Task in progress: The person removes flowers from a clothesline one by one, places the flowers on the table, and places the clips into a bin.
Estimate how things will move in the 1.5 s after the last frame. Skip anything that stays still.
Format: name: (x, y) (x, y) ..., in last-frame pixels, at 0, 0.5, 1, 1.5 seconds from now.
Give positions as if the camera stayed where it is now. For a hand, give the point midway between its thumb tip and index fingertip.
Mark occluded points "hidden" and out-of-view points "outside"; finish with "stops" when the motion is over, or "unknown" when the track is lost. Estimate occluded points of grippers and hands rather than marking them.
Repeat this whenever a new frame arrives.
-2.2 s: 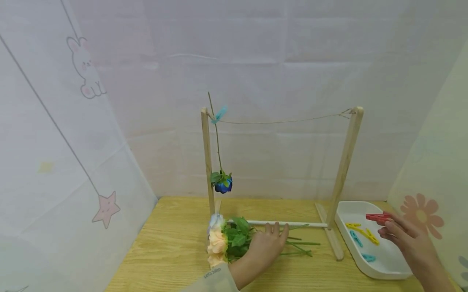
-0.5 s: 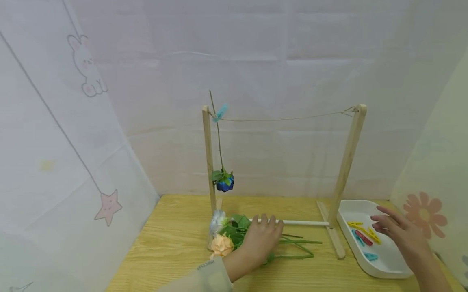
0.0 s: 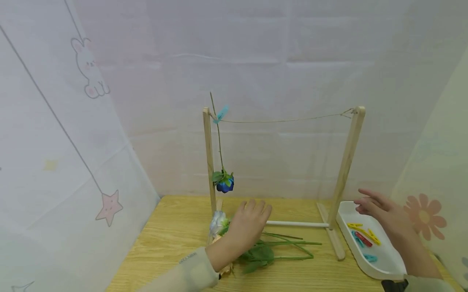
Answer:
left hand: (260, 215) (254, 195) (245, 183) (237, 176)
right hand: (354, 196) (337, 182) (328, 172) (322, 165)

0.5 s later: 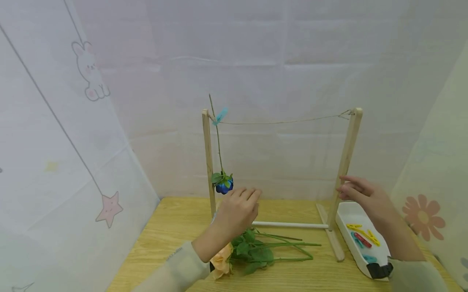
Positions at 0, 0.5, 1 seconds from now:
left hand: (253, 196) (244, 184) (236, 177)
right hand: (335, 183) (326, 173) (320, 166)

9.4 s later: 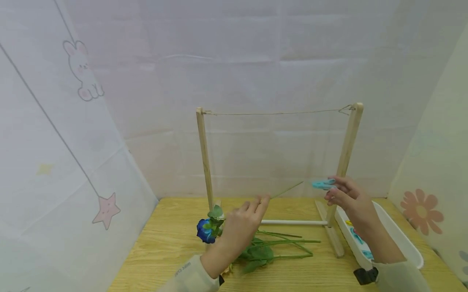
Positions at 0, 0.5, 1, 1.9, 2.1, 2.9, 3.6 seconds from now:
light blue clothespin: (323, 185) (330, 190) (343, 197) (366, 210) (371, 212) (388, 225) (400, 231)
left hand: (257, 202) (263, 214) (266, 223) (271, 233) (271, 235) (269, 237) (258, 230)
right hand: (324, 185) (331, 192) (344, 198) (368, 212) (372, 215) (388, 227) (403, 232)

